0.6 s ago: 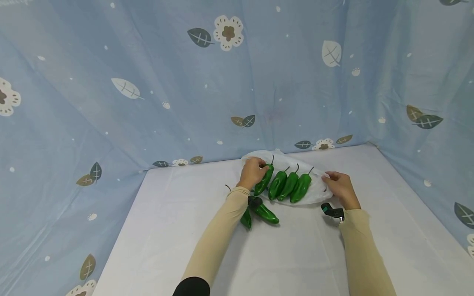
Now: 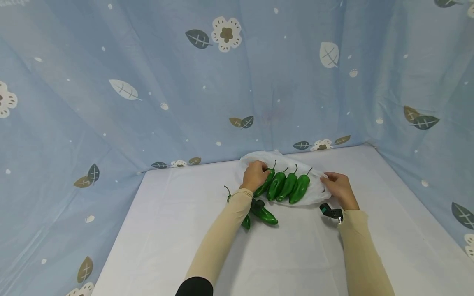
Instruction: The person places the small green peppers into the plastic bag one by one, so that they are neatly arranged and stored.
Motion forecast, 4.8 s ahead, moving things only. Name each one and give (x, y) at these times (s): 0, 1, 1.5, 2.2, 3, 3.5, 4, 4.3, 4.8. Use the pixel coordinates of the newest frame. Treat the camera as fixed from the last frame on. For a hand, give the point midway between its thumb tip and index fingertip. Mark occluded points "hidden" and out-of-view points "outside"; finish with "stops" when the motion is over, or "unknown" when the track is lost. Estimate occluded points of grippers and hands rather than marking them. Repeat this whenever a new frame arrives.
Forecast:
left hand: (269, 171) (267, 173) (259, 168) (241, 175) (225, 184) (222, 190) (219, 197) (220, 200) (223, 203)

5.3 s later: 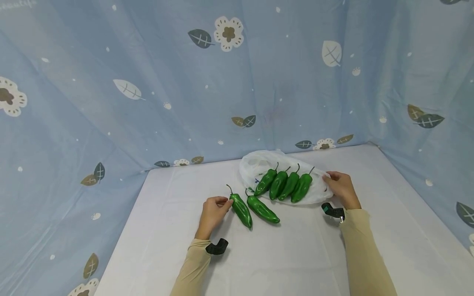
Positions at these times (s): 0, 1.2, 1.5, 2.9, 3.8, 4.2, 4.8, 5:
small green pepper: (242, 210) (241, 212) (240, 212) (242, 214) (242, 211) (240, 210) (232, 203) (231, 199)
left hand: (228, 203) (234, 202) (235, 203) (237, 208) (240, 207) (238, 209) (229, 203) (227, 198)

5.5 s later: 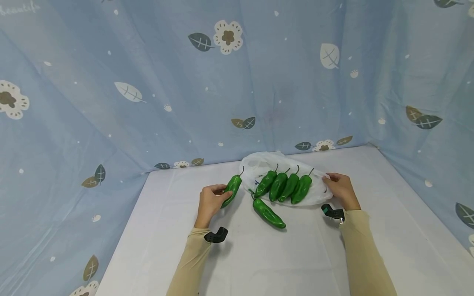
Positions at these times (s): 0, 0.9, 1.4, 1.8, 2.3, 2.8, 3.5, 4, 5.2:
small green pepper: (231, 191) (239, 179) (243, 176) (245, 175) (248, 174) (250, 174) (255, 175) (257, 178) (258, 179)
left hand: (228, 190) (235, 179) (239, 176) (241, 174) (244, 174) (247, 174) (252, 175) (254, 177) (256, 179)

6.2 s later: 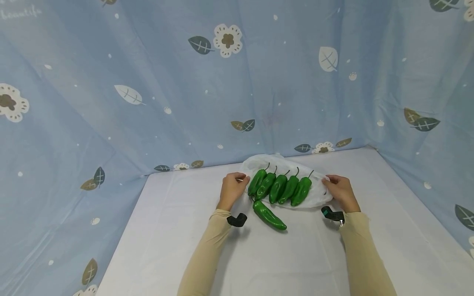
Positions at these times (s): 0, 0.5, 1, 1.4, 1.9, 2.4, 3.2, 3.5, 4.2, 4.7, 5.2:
left hand: (247, 178) (243, 185) (246, 192) (249, 196) (250, 197) (252, 197) (251, 199) (249, 197) (255, 206) (256, 209) (258, 211)

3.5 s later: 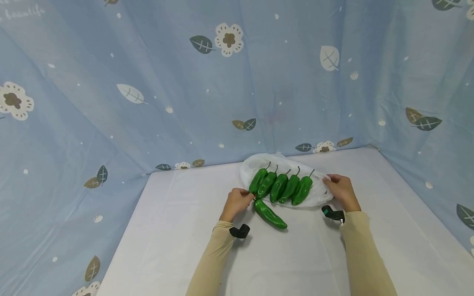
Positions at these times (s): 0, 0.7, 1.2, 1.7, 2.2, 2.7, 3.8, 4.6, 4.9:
small green pepper: (270, 215) (270, 216) (270, 215) (270, 216) (265, 217) (256, 216) (242, 209) (242, 204) (242, 205)
left hand: (250, 196) (256, 204) (257, 208) (258, 210) (257, 210) (249, 205) (240, 195) (240, 190) (240, 190)

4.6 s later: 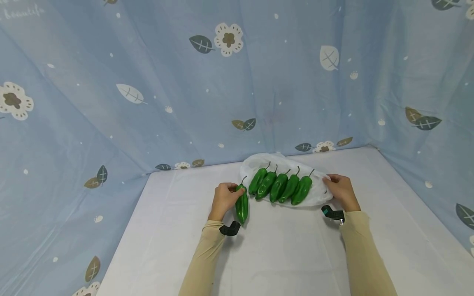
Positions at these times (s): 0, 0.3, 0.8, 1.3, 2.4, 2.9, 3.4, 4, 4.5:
small green pepper: (241, 204) (242, 205) (241, 199) (242, 197) (242, 182) (244, 176) (246, 174) (248, 177) (248, 178)
left hand: (240, 190) (240, 190) (240, 185) (241, 182) (244, 169) (248, 163) (252, 162) stops

